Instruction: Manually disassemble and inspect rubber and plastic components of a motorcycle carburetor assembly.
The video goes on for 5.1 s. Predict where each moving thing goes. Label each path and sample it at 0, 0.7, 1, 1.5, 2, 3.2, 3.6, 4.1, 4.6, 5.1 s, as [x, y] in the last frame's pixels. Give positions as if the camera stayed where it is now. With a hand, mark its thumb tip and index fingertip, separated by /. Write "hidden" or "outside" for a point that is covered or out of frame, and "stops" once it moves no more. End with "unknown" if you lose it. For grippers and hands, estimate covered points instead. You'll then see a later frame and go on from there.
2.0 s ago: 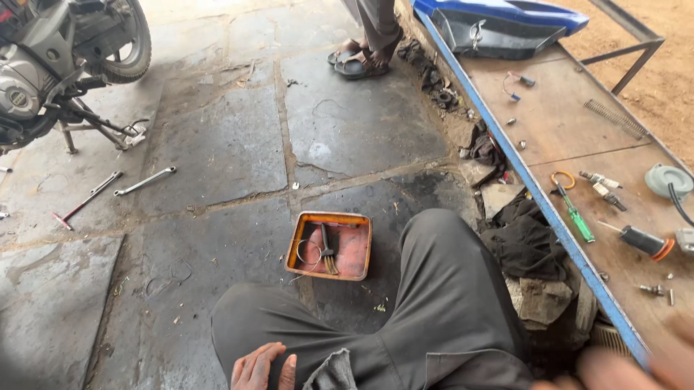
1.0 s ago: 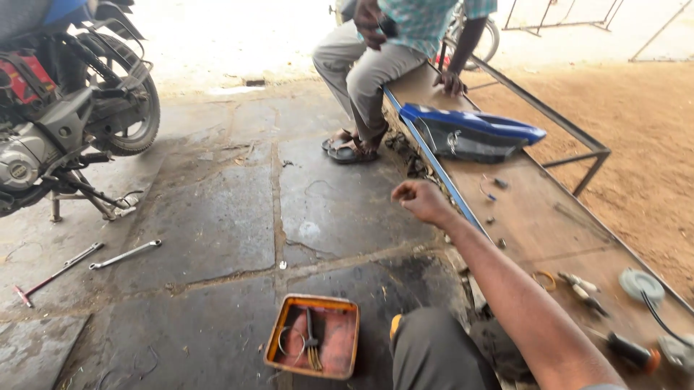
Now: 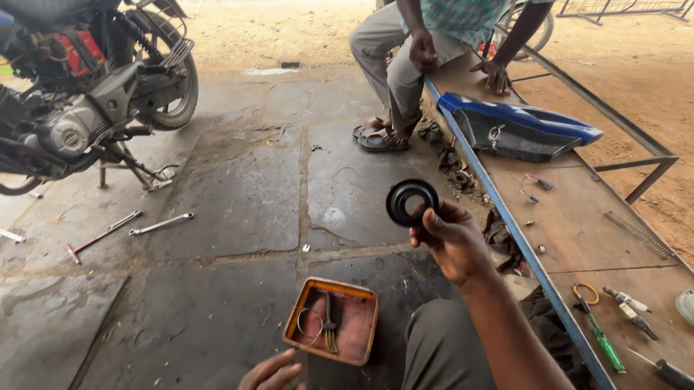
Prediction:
large black rubber diaphragm: [412, 203] outside outside outside outside outside outside outside outside outside
small worn black rubber diaphragm: [412, 203] outside [411, 384] [433, 377] outside outside outside outside stops
left hand: [317, 372]/[309, 355] outside/[375, 380] outside/[366, 385] outside outside/[385, 389] outside/[379, 389] outside outside outside outside
right hand: [432, 213]/[422, 212] outside outside/[431, 387] outside/[459, 378] outside outside outside outside/[468, 383] outside outside

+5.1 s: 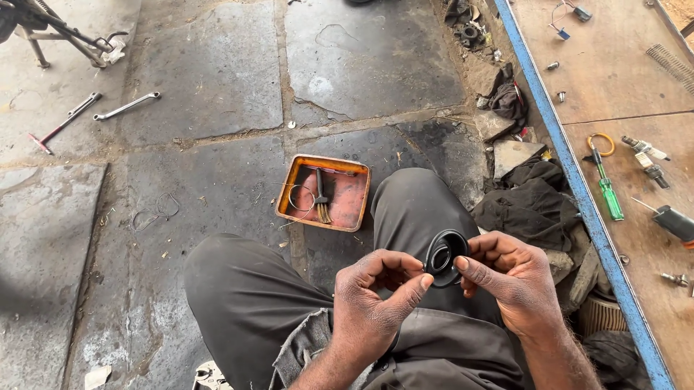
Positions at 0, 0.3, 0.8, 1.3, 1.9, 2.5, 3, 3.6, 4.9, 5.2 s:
large black rubber diaphragm: [446, 258] [442, 259] [444, 264] [459, 299] [454, 306] [466, 316] [472, 315] [444, 293] [464, 317] [466, 320]
left hand: [428, 280]/[418, 270] [420, 278]/[412, 269] [418, 283]/[408, 276] [430, 307]/[423, 304] [423, 303]/[411, 301] [429, 341]/[430, 331] [437, 340]/[442, 338] [423, 296]/[410, 281] [446, 322]/[443, 297] [446, 319]/[440, 302]
right hand: [464, 263]/[462, 252] [470, 261]/[462, 252] [476, 265]/[466, 255] [469, 294]/[489, 287] [480, 301]/[490, 304] [488, 302]/[500, 298] [474, 296]/[495, 286] [448, 297]/[448, 281] [466, 297]/[462, 289] [468, 297]/[461, 290]

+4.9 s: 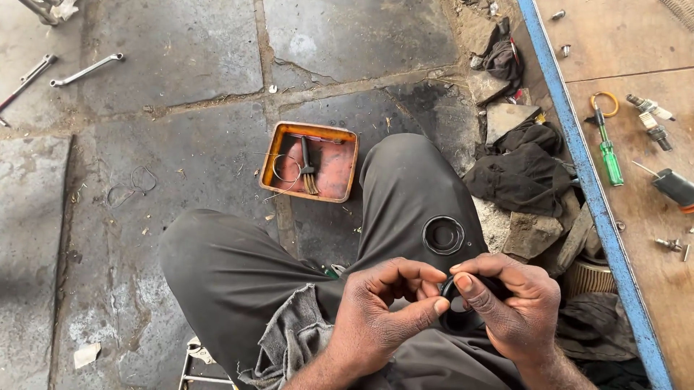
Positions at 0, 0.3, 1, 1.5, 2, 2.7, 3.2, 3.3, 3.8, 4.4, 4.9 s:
large black rubber diaphragm: [462, 300] [463, 303] [458, 289] [539, 291] [525, 301] [524, 323] [517, 278] [503, 278] [469, 257] [466, 251] [458, 249]
small worn black rubber diaphragm: [442, 235] [442, 235] [442, 235] [462, 255] [485, 279] [501, 306] [439, 257] [435, 260] [447, 246] [460, 248] [447, 244]
left hand: [444, 308]/[440, 280] [444, 304]/[437, 285] [446, 296]/[435, 278] [462, 254]/[471, 212] [493, 270]/[485, 253] [485, 331]/[499, 311] [432, 241]/[430, 218] [433, 240]/[428, 219] [432, 235]/[435, 218] [440, 251]/[450, 224] [434, 257]/[436, 225]
right hand: [463, 278]/[459, 268] [466, 277]/[458, 269] [479, 305]/[483, 288] [553, 270]/[553, 261] [546, 289]/[551, 278] [555, 340]/[557, 332] [531, 262]/[535, 256] [517, 261]/[513, 250] [498, 256]/[487, 235] [507, 260]/[502, 231] [460, 283]/[466, 263]

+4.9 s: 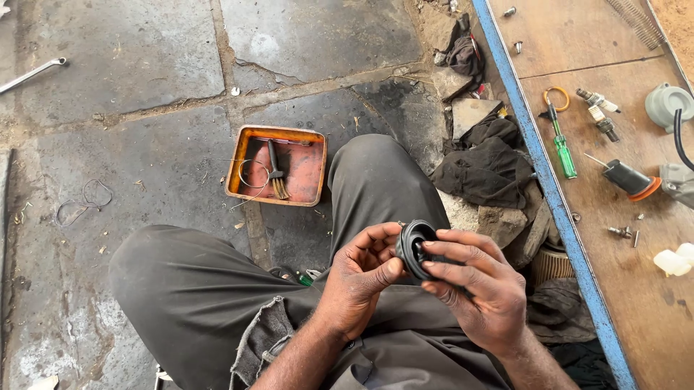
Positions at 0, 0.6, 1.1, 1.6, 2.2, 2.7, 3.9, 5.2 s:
large black rubber diaphragm: [421, 251] [440, 239] [443, 232] [433, 233] [431, 236] [433, 234] [418, 246] [398, 280]
small worn black rubber diaphragm: [410, 247] [381, 251] [382, 239] [392, 242] [388, 245] [388, 242] [390, 246] [387, 255]
left hand: [397, 262]/[399, 228] [397, 253]/[389, 243] [370, 244]/[381, 236] [396, 268]/[385, 246] [399, 273]/[380, 266] [401, 272]/[382, 265] [397, 282]/[389, 254] [355, 283]/[367, 276]
right hand: [423, 286]/[429, 265] [462, 253]/[454, 240] [461, 255]/[456, 241] [446, 262]/[447, 245] [432, 267]/[438, 250] [435, 267]/[439, 252] [412, 278]/[406, 248] [403, 318]/[435, 267]

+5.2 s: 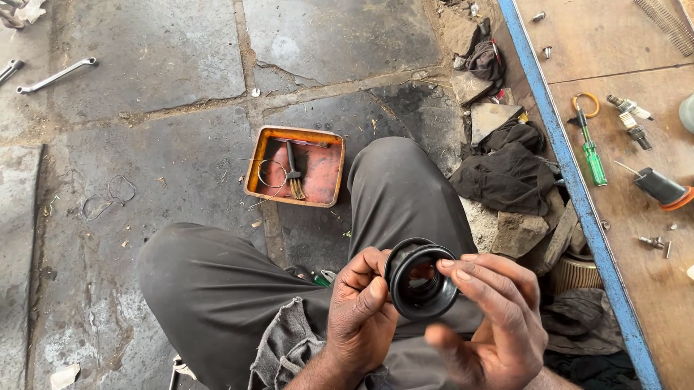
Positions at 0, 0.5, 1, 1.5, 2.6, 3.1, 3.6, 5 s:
large black rubber diaphragm: [423, 284] [432, 293] [434, 283] [437, 284] [424, 270] [419, 268] [428, 254] hidden
small worn black rubber diaphragm: [412, 258] [418, 264] [419, 261] [418, 264] [413, 257] [416, 257] [397, 246] [567, 80]
left hand: [378, 285]/[390, 279] [392, 279]/[393, 276] [393, 273]/[396, 270] [395, 281]/[400, 272] [412, 268]/[401, 242] [399, 260]/[398, 246] [385, 250]/[383, 230] [656, 169]/outside
right hand: [429, 322]/[463, 272] [449, 271]/[458, 253] [454, 259]/[462, 243] [453, 261]/[470, 248] [439, 264]/[440, 239] [441, 259]/[441, 244] [452, 249]/[452, 237] [666, 301]/[630, 296]

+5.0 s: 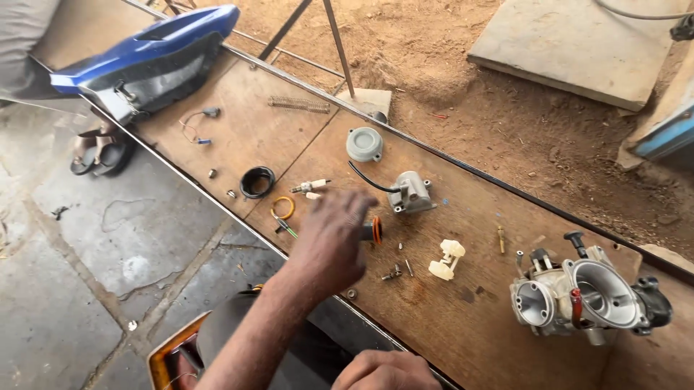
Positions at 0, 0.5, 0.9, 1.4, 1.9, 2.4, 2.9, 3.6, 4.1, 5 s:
large black rubber diaphragm: hidden outside [409, 357] outside outside outside outside outside outside outside
black carburetor slide with orange rim and needle: [367, 231] outside outside outside outside outside outside outside outside outside
left hand: [356, 233]/[370, 200] outside/[241, 363] unknown
right hand: outside [405, 389]/[389, 378] [405, 339]/[396, 329] outside outside outside outside outside outside outside

